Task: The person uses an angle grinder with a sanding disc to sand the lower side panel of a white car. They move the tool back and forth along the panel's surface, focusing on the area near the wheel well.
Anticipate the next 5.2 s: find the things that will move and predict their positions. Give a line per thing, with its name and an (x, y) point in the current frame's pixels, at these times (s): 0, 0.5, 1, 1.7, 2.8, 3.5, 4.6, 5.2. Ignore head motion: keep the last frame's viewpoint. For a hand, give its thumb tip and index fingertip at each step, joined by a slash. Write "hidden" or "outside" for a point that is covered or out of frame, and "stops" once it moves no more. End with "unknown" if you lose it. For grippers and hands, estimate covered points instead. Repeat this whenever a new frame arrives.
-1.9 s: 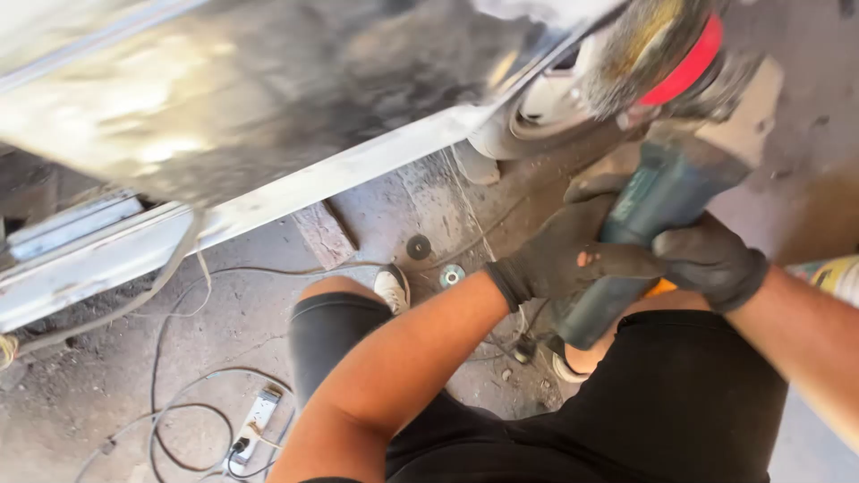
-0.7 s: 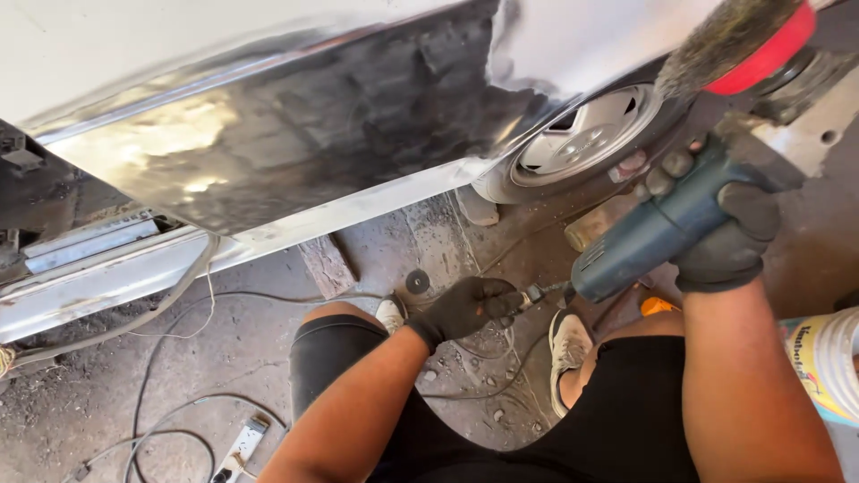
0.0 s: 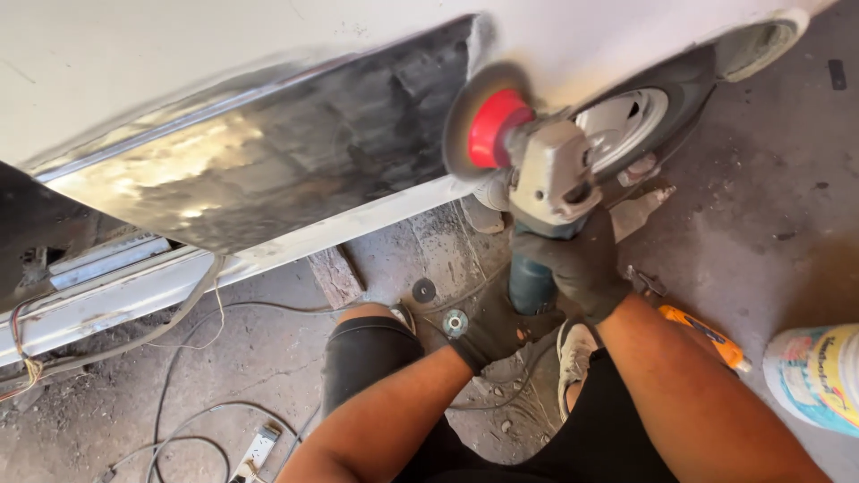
blue angle grinder with red sanding disc: (544, 181) (503, 157) (510, 148) (509, 152) (500, 155) (531, 139) (497, 147) (492, 140)
left hand: (562, 322)/(539, 264) (531, 293)/(508, 246) (527, 282)/(499, 235) (531, 284)/(510, 234) (532, 290)/(503, 241) (549, 272)/(521, 223) (532, 274)/(502, 242) (517, 270)/(489, 243)
right hand: (510, 244)/(540, 185) (474, 220)/(495, 160) (483, 215)/(503, 163) (486, 216)/(504, 165) (486, 216)/(496, 171) (505, 200)/(528, 145) (489, 207)/(496, 154) (480, 205)/(491, 149)

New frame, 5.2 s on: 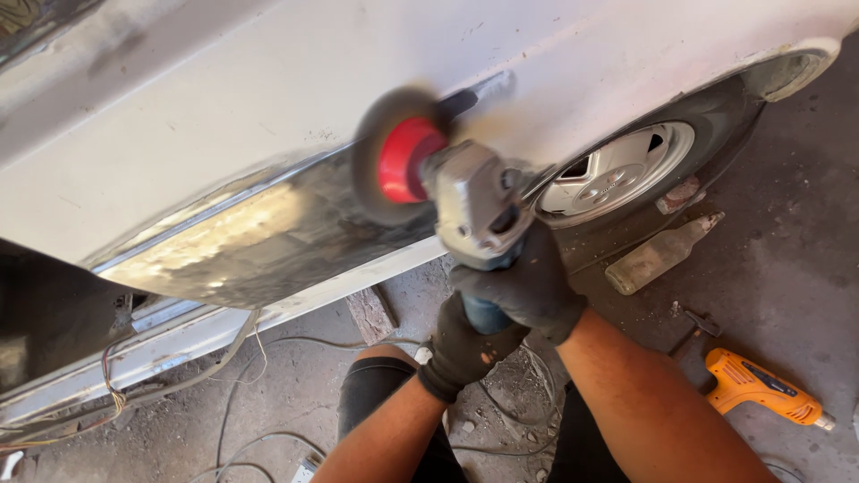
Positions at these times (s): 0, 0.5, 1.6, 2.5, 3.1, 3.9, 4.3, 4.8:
blue angle grinder with red sanding disc: (471, 205) (511, 192) (536, 189) (527, 184) (525, 178) (528, 175) (517, 193) (544, 183)
left hand: (508, 329)/(482, 301) (534, 323)/(503, 280) (548, 317)/(522, 272) (550, 318)/(517, 277) (551, 311)/(525, 268) stops
right hand: (456, 273)/(464, 219) (483, 257)/(501, 204) (497, 250)/(515, 198) (497, 251)/(511, 200) (493, 247)/(508, 199) (496, 243)/(508, 192) (492, 256)/(506, 204) (493, 247)/(518, 188)

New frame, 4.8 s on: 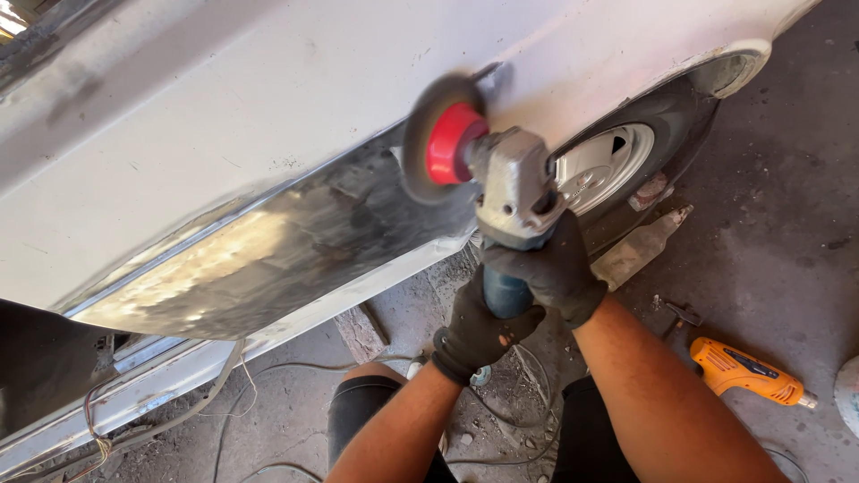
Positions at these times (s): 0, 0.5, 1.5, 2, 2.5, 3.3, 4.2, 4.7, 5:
blue angle grinder with red sanding disc: (510, 190) (479, 213) (543, 175) (483, 211) (515, 193) (518, 191) (546, 172) (506, 197) (531, 180)
left hand: (535, 312)/(507, 271) (517, 326)/(487, 291) (554, 306)/(523, 267) (521, 325)/(490, 292) (540, 312)/(513, 273) (548, 312)/(512, 273) (559, 300)/(525, 272) (541, 312)/(509, 281) (552, 305)/(521, 271)
right hand: (466, 256)/(485, 197) (458, 276)/(469, 221) (509, 231)/(523, 181) (457, 275)/(470, 215) (480, 260)/(500, 195) (481, 268)/(497, 206) (511, 236)/(527, 176) (478, 275)/(492, 205) (491, 262)/(509, 188)

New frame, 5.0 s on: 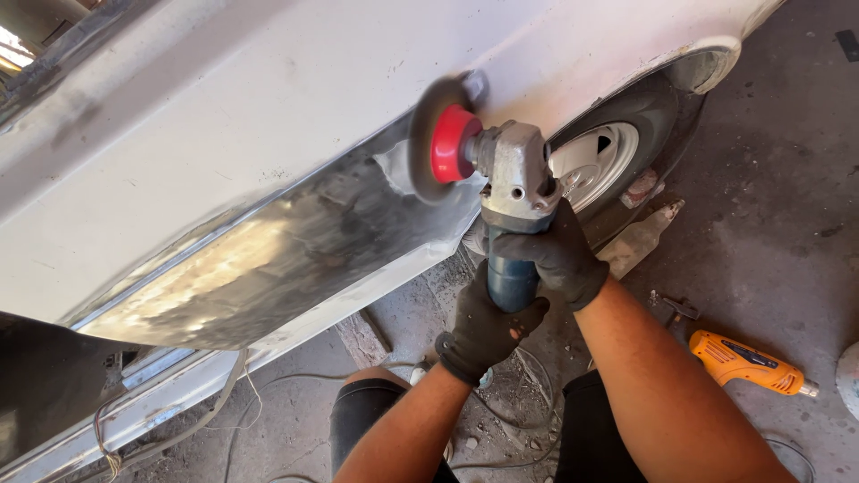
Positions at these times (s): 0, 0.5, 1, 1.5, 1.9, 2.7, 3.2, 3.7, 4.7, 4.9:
blue angle grinder with red sanding disc: (514, 180) (496, 187) (526, 170) (486, 199) (531, 165) (472, 222) (434, 244) (446, 238) (462, 232) (466, 231)
left hand: (541, 300)/(510, 268) (532, 300)/(497, 268) (544, 292)/(512, 260) (529, 305)/(495, 276) (551, 290)/(519, 256) (507, 325)/(481, 298) (469, 337)/(449, 311) (476, 321)/(458, 306) (504, 321)/(480, 300) (506, 318)/(484, 297)
right hand: (478, 260)/(493, 188) (467, 264)/(478, 185) (482, 248)/(500, 171) (462, 269)/(469, 207) (477, 250)/(497, 175) (445, 283)/(457, 224) (420, 306)/(432, 247) (416, 305)/(429, 242) (440, 302)/(455, 238) (438, 298)/(452, 241)

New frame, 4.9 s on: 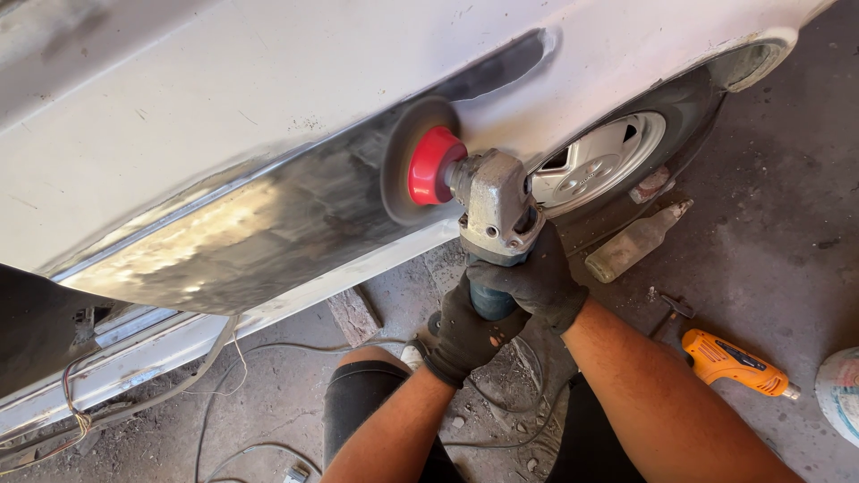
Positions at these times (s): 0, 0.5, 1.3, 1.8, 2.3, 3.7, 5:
blue angle grinder with red sanding disc: (493, 209) (500, 208) (522, 201) (539, 194) (564, 179) (466, 231) (470, 220)
left hand: (523, 303)/(501, 280) (526, 304)/(508, 275) (542, 301)/(518, 272) (556, 294)/(537, 257) (579, 281)/(548, 248) (524, 308)/(499, 293) (521, 311)/(472, 300)
right hand: (460, 277)/(480, 219) (468, 263)/(492, 200) (495, 259)/(507, 218) (507, 254)/(520, 216) (507, 242)/(529, 190) (445, 303)/(458, 233) (461, 284)/(467, 222)

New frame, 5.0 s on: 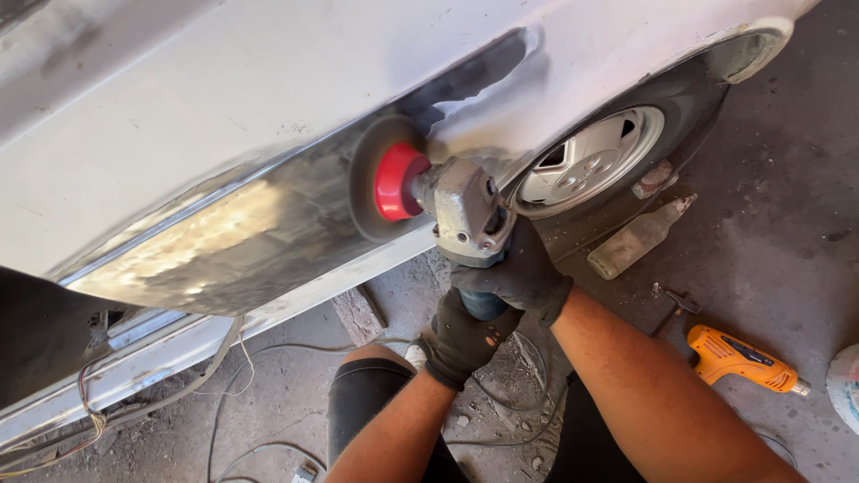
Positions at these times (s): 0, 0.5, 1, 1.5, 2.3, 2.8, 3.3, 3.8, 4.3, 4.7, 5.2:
blue angle grinder with red sanding disc: (464, 217) (484, 205) (490, 201) (502, 197) (521, 186) (532, 181) (539, 177) (550, 168) (557, 167) (539, 181) (488, 202)
left hand: (518, 307)/(470, 297) (525, 297)/(498, 278) (530, 294)/(501, 276) (540, 292)/(516, 266) (550, 274)/(530, 257) (576, 273)/(543, 266) (580, 270)/(555, 246) (577, 277)/(545, 251) (583, 274)/(551, 246) (570, 280)/(543, 255) (530, 295)/(474, 267)
right hand: (454, 281)/(459, 219) (467, 272)/(468, 225) (472, 266)/(475, 209) (482, 262)/(486, 213) (491, 245)/(512, 184) (502, 245)/(523, 183) (505, 242)/(530, 174) (515, 233)/(544, 161) (521, 239)/(553, 165) (502, 252)/(522, 190) (476, 267)/(479, 214)

